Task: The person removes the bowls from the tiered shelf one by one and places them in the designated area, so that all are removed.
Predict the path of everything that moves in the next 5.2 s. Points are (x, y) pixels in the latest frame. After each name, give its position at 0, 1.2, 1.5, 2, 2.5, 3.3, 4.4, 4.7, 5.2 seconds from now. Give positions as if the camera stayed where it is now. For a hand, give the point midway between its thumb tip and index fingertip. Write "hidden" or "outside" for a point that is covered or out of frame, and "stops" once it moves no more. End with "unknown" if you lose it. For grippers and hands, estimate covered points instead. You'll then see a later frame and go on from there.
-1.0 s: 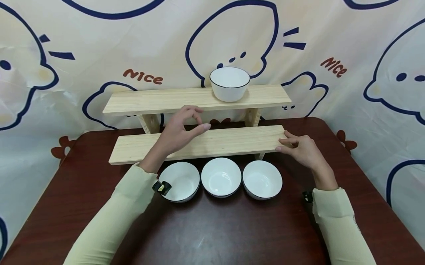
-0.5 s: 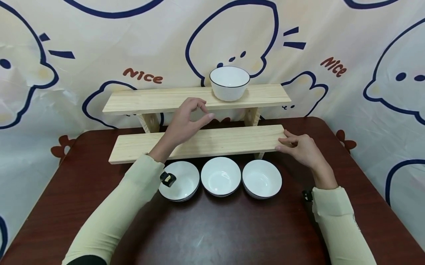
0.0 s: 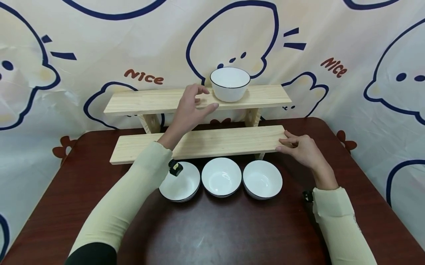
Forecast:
white bowl with black rim: (230, 83) (231, 83) (231, 84) (231, 84) (230, 84) (222, 84) (213, 88) (211, 89) (209, 94)
left hand: (209, 99) (228, 89) (226, 89) (225, 90) (224, 90) (215, 96) (206, 107) (205, 110) (202, 117)

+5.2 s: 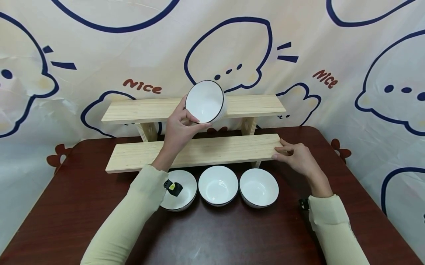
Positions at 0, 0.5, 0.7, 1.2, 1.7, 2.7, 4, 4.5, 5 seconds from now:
white bowl with black rim: (206, 102) (200, 115) (198, 120) (193, 124) (182, 134) (146, 161) (130, 192) (131, 199) (132, 201)
left hand: (199, 124) (191, 137) (188, 141) (182, 145) (169, 155) (133, 184) (112, 213) (113, 219) (115, 222)

